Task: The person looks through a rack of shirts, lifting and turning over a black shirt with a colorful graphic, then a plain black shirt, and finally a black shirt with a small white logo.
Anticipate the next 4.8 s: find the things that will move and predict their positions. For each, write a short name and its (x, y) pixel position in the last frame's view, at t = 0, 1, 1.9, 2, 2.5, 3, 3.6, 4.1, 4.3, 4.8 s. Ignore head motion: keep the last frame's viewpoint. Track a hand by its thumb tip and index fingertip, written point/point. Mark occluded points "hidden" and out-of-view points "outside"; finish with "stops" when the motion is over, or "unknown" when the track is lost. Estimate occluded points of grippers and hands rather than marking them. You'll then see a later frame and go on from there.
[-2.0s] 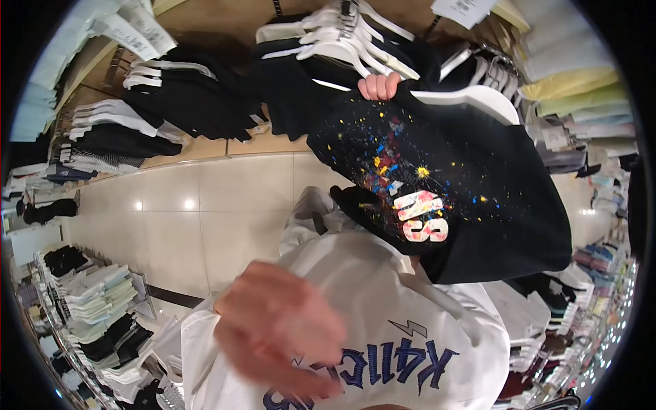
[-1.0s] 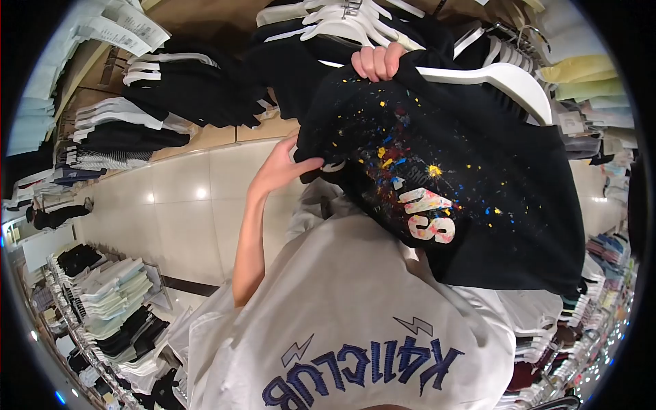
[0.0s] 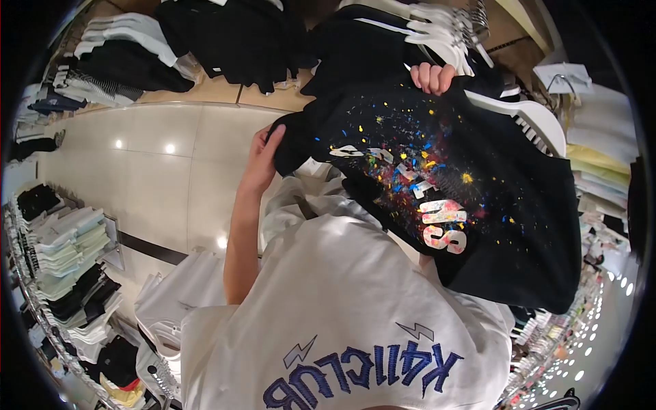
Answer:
black T-shirt with colorful paint-splatter graphic on a white hanger: (446, 179) (449, 160) (289, 73) (278, 79) (273, 124) (259, 117) (255, 104) (261, 102) (253, 103) (269, 124)
left hand: (286, 130)/(296, 125) (307, 132)/(303, 113) (178, 127)/(179, 124) (173, 126)/(159, 121) (225, 97)/(192, 93) (154, 100)/(130, 98) (140, 82)/(124, 94) (128, 93)/(125, 107) (144, 92)/(134, 108) (204, 93)/(189, 95)
right hand: (458, 91)/(444, 92) (384, 59)/(370, 62) (445, 59)/(434, 75) (430, 59)/(425, 71) (346, 106)/(358, 82) (359, 119)/(365, 109) (385, 125)/(389, 116) (420, 147)/(414, 138) (403, 147)/(395, 138) (370, 104)/(352, 116)

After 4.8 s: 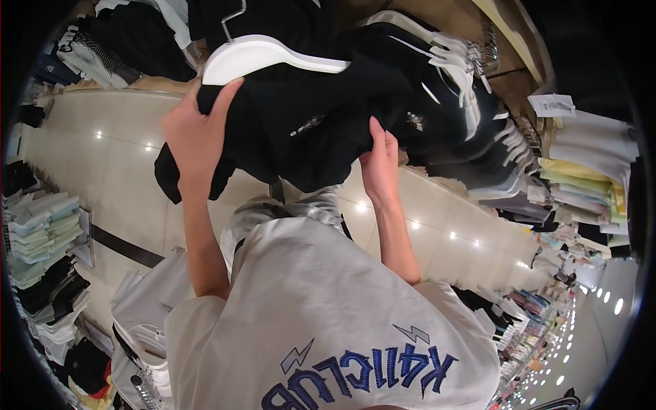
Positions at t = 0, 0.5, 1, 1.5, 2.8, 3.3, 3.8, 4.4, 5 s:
black T-shirt with colorful paint-splatter graphic on a white hanger: (287, 123) (291, 110) (312, 116) (309, 108) (323, 134) (331, 126) (316, 97) (316, 115) (351, 126)
left hand: (235, 79)/(213, 81) (248, 77)/(219, 77) (280, 79)/(248, 85) (281, 74)/(253, 70) (298, 96)/(268, 94) (301, 91)/(279, 94) (261, 75)/(247, 78) (303, 99)/(272, 84) (251, 114)/(243, 100)
right hand: (377, 119)/(359, 128) (374, 118)/(374, 139) (387, 103)/(390, 116) (380, 130)/(381, 114) (379, 154)/(377, 172) (387, 184)/(380, 158) (405, 148)/(412, 134) (371, 113)/(387, 99) (437, 129)/(450, 132)

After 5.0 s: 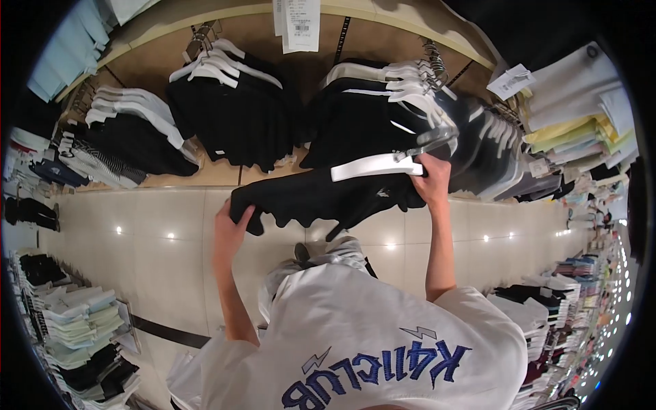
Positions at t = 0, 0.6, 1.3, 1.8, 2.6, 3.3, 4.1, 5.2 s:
black T-shirt with colorful paint-splatter graphic on a white hanger: (333, 195) (346, 168) (332, 160) (325, 159) (316, 171) (414, 201) (396, 209) (413, 214)
left hand: (252, 207)/(242, 197) (279, 209)/(274, 208) (301, 189)/(301, 187) (275, 177)/(285, 178) (265, 206)/(224, 182) (346, 260)/(357, 239) (341, 229)/(334, 212) (308, 219)/(308, 229)
right hand: (407, 167)/(419, 165) (420, 157)/(433, 163) (407, 151)/(420, 164) (401, 150)/(417, 160) (422, 134)/(428, 135) (387, 105)/(366, 117) (344, 117)/(336, 154) (357, 133)/(354, 170)

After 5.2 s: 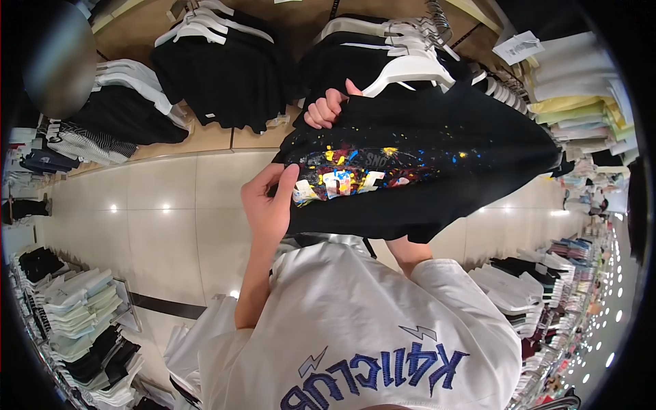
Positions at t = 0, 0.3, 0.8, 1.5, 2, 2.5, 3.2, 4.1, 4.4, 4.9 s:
black T-shirt with colorful paint-splatter graphic on a white hanger: (410, 164) (404, 153) (406, 153) (395, 153) (398, 150) (321, 148) (253, 147) (216, 105) (219, 92) (221, 86)
plain black shirt with a small white label on a white hanger: (220, 78) (220, 78) (220, 78) (220, 78) (220, 78) (220, 78) (220, 78) (220, 78) (220, 78) (246, 69)
left hand: (292, 167)/(292, 178) (280, 157)/(284, 167) (279, 149)/(282, 159) (314, 169)/(283, 133) (326, 189)/(310, 140) (253, 175)/(253, 167) (281, 154)/(281, 142) (194, 57)/(203, 68) (205, 44)/(210, 56) (210, 47)/(214, 57)
right hand: (348, 77)/(344, 115) (328, 84)/(331, 119) (320, 88)/(320, 122) (325, 88)/(321, 118) (325, 92)/(321, 118) (366, 106)/(369, 119) (285, 157)/(301, 154) (250, 63)/(261, 42) (246, 55)/(256, 37) (237, 55)/(245, 52)

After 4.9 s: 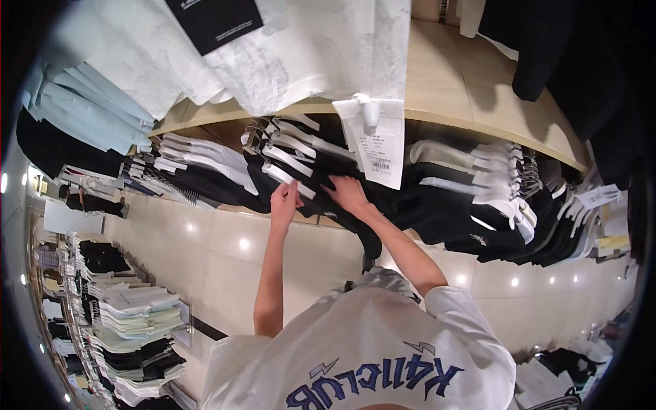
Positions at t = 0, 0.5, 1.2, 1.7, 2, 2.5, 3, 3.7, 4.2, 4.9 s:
black T-shirt with colorful paint-splatter graphic on a white hanger: (308, 207) (322, 203) stops
plain black shirt with a small white label on a white hanger: (333, 176) (359, 196) (429, 287) (422, 295) (428, 296) (437, 271) (438, 255) (419, 255) (412, 257) (415, 267)
left hand: (295, 182)/(300, 189) (318, 235)/(306, 223) (348, 294)/(351, 289) (358, 308)/(319, 286) (386, 326)/(365, 318) (421, 320)/(398, 325) (434, 354)/(410, 357) (397, 325)/(382, 311) (388, 336)/(382, 323) (385, 348)/(369, 355)
right hand: (323, 188)/(331, 182) (377, 221)/(385, 218) (458, 318)/(467, 323) (493, 327)/(499, 330) (490, 321)/(501, 320) (498, 315)/(510, 311) (463, 303)/(484, 276) (480, 317)/(478, 306) (489, 310)/(472, 304) (479, 324)/(477, 309)

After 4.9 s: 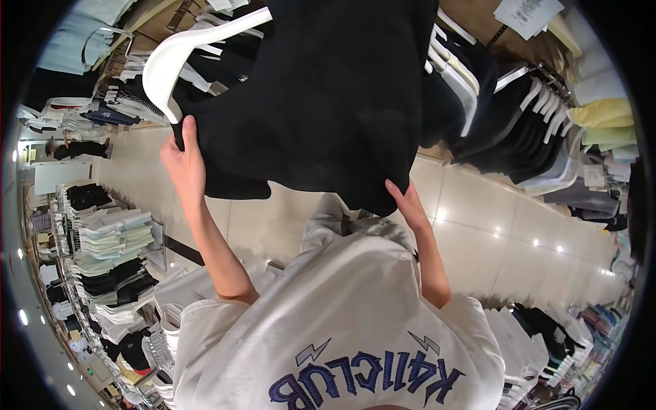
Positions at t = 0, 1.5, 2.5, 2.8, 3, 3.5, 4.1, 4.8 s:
plain black shirt with a small white label on a white hanger: (318, 118) (333, 133) (328, 132) (324, 130) (325, 127) (324, 128) (318, 134) (322, 138)
left hand: (188, 115)/(192, 143) (219, 119)/(210, 127) (218, 123)/(213, 142) (213, 123)/(211, 144) (214, 120)/(212, 142) (216, 123)/(211, 134) (211, 133)/(200, 157) (232, 129)/(212, 155)
right hand: (387, 178)/(390, 165) (392, 184)/(388, 178) (391, 174)/(381, 176) (404, 168)/(389, 169) (405, 170)/(397, 163) (391, 165)/(385, 155) (399, 156)/(402, 157) (405, 158)/(408, 158)

